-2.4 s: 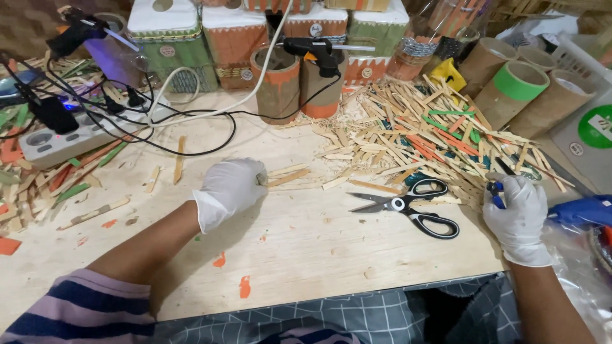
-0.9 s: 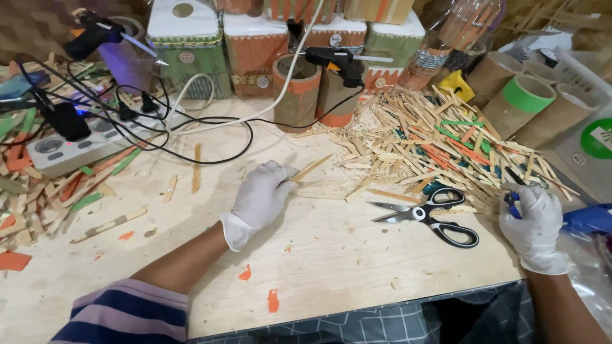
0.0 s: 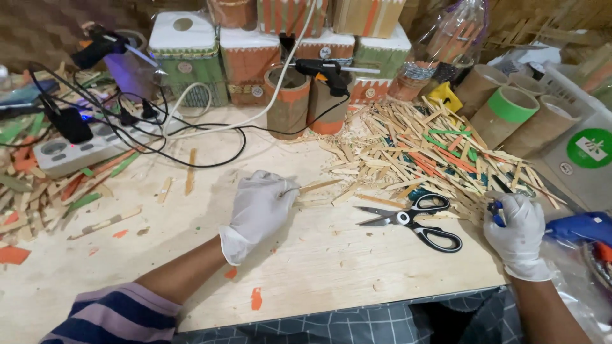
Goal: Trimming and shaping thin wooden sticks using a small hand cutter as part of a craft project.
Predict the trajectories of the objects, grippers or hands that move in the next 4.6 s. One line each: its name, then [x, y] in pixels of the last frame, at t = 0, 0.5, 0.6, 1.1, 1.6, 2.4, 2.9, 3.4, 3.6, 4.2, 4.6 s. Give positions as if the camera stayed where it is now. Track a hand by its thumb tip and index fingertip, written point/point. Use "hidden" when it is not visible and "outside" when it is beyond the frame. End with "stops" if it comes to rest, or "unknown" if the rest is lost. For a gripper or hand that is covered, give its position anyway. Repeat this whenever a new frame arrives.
notched tan wooden stick: [318, 186] [308, 165] [312, 159] [304, 159] [309, 160] [313, 166] stops
blue-handled hand cutter: [497, 211] [478, 198] [439, 191] [327, 173] [323, 190] [326, 196] [327, 197] [329, 198] [331, 199] [332, 174] [326, 181]
left hand: [292, 193]/[299, 195] [302, 192]/[312, 183] [309, 191]/[310, 180] [303, 188]/[303, 181] [299, 190]/[303, 180] [303, 198]/[302, 187] [302, 197]/[307, 187] [305, 198]/[311, 193] [306, 203]/[312, 202] [302, 199]/[307, 195] [300, 196]/[305, 189]
right hand: [494, 213]/[495, 198] [469, 187]/[469, 180] [417, 194]/[423, 178] [301, 178]/[304, 173] [314, 195]/[318, 193] [315, 200]/[315, 195] [315, 201]/[318, 207] [318, 200]/[322, 209] [318, 201]/[324, 204] [334, 175]/[334, 183] [322, 187]/[316, 179]

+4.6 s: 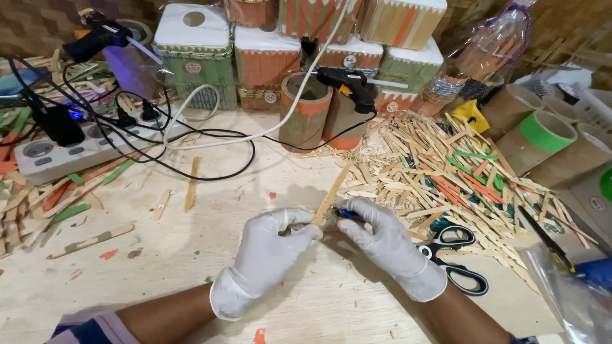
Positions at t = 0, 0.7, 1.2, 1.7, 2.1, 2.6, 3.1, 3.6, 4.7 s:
notched tan wooden stick: [330, 197] [332, 201] [333, 200] [334, 203] [335, 204] [333, 206] [319, 221] stops
blue-handled hand cutter: [346, 214] [349, 211] [348, 211] [350, 214] [350, 214] [347, 216] [337, 228] stops
left hand: [316, 231]/[322, 223] [320, 236]/[324, 227] [321, 236]/[324, 229] [323, 238]/[326, 231] [325, 239]/[323, 229] [328, 235]/[319, 212] [319, 224]/[321, 213] stops
right hand: [342, 224]/[333, 209] [348, 218]/[342, 225] [347, 217]/[341, 226] [348, 216]/[347, 229] [347, 218]/[351, 233] [343, 222]/[354, 237] [332, 233]/[346, 247] [335, 233]/[333, 243] [333, 237]/[330, 231]

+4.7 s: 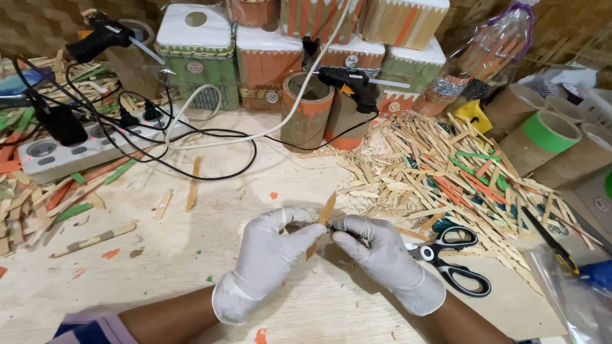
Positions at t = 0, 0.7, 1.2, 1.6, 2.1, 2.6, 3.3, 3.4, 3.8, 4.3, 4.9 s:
notched tan wooden stick: [321, 225] [322, 224] [323, 226] [328, 255] [325, 230] [336, 192] [318, 201] [324, 197] [328, 198] [327, 176] [337, 184]
blue-handled hand cutter: [340, 231] [340, 232] [341, 233] [359, 239] [364, 206] [392, 198] [355, 240] [357, 238] [356, 237] [343, 217] [339, 221]
left hand: [321, 228]/[317, 219] [319, 230]/[316, 218] [322, 231]/[318, 222] [328, 255]/[334, 245] [326, 233]/[324, 223] [337, 236]/[334, 237] [328, 233]/[329, 217] [326, 228]/[320, 208] [330, 235]/[327, 230] [316, 210]/[318, 209] [327, 220]/[324, 219]
right hand: [335, 238]/[332, 232] [335, 237]/[339, 246] [336, 238]/[334, 237] [341, 241]/[342, 217] [346, 214]/[343, 208] [370, 196]/[368, 201] [334, 235]/[337, 234] [335, 232]/[338, 233] [336, 231]/[340, 236] [336, 222]/[334, 219] [333, 226]/[330, 225]

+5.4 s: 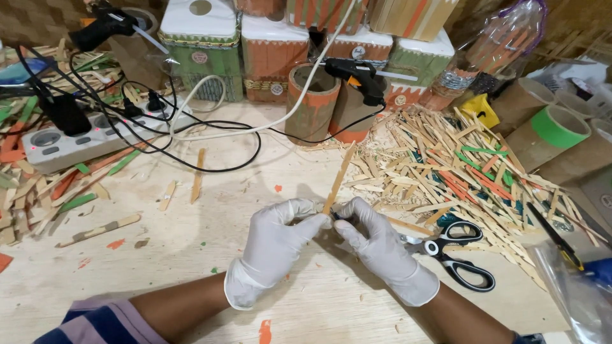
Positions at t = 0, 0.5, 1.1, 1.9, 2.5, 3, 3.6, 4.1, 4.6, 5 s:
notched tan wooden stick: [338, 182] [339, 185] [341, 190] [338, 188] [336, 190] [327, 194] [321, 210] [318, 196] [328, 206] [327, 208]
blue-handled hand cutter: [341, 218] [342, 221] [346, 227] [344, 225] [348, 229] [348, 232] [341, 244] [346, 213] [342, 217] [342, 221]
left hand: [325, 219]/[327, 211] [326, 223]/[328, 218] [327, 226]/[324, 219] [325, 223]/[328, 220] [326, 226]/[327, 225] [323, 209]/[321, 193] [323, 216]/[331, 218] [318, 205]/[317, 198] [325, 213]/[322, 205] [327, 221]/[321, 218]
right hand: [338, 224]/[340, 224] [338, 228]/[344, 230] [337, 234]/[355, 238] [337, 231]/[344, 231] [338, 233]/[347, 233] [335, 238]/[346, 231] [330, 256]/[335, 239] [342, 220]/[340, 213] [333, 222]/[334, 218] [338, 225]/[340, 223]

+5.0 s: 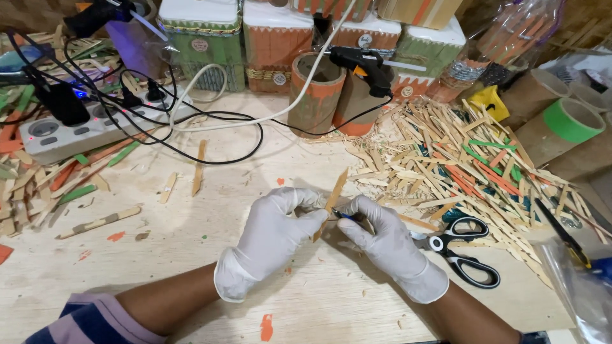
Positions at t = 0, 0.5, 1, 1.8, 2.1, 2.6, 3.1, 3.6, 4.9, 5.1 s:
notched tan wooden stick: [331, 204] [328, 206] [328, 203] [320, 195] [323, 200] [332, 205] [331, 207] [333, 208] [325, 224] [325, 223]
blue-handled hand cutter: [345, 216] [345, 219] [348, 220] [363, 203] [357, 198] [352, 206] [352, 206] [353, 207] [351, 218] [356, 220]
left hand: [330, 216]/[324, 214] [332, 219]/[327, 223] [331, 217]/[322, 221] [320, 207]/[319, 208] [324, 212]/[316, 210] [328, 218]/[319, 211] [328, 218]/[323, 211] [323, 221]/[326, 210] [333, 215]/[326, 208] [333, 216]/[325, 206]
right hand: [341, 221]/[343, 218] [337, 225]/[341, 225] [338, 225]/[343, 223] [350, 205]/[360, 198] [353, 203]/[351, 196] [347, 212]/[344, 207] [349, 210]/[346, 206] [351, 214]/[357, 222] [341, 219]/[342, 219] [340, 225]/[345, 223]

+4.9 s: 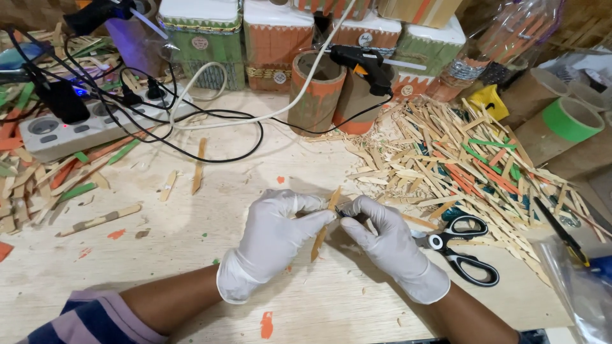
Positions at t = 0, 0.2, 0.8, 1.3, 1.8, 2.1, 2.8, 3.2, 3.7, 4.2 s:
notched tan wooden stick: [325, 224] [325, 223] [325, 243] [320, 240] [350, 184] [352, 185] [328, 185] [330, 187] [336, 170] [511, 165]
blue-handled hand cutter: [351, 218] [357, 220] [381, 194] [365, 205] [406, 175] [406, 174] [384, 189] [379, 189] [394, 174] [552, 178]
left hand: [333, 215]/[326, 208] [334, 216]/[325, 206] [336, 229]/[335, 223] [333, 234]/[331, 219] [320, 194]/[324, 193] [325, 199]/[324, 196] [296, 185]/[300, 180] [297, 186]/[300, 181] [286, 177]/[290, 167] [286, 192]/[296, 173]
right hand: [341, 219]/[343, 219] [341, 225]/[346, 223] [365, 190]/[371, 188] [340, 218]/[346, 210] [383, 174]/[384, 181] [385, 171]/[385, 177] [362, 190]/[362, 195] [362, 188]/[362, 194] [376, 174]/[376, 175] [529, 172]/[529, 174]

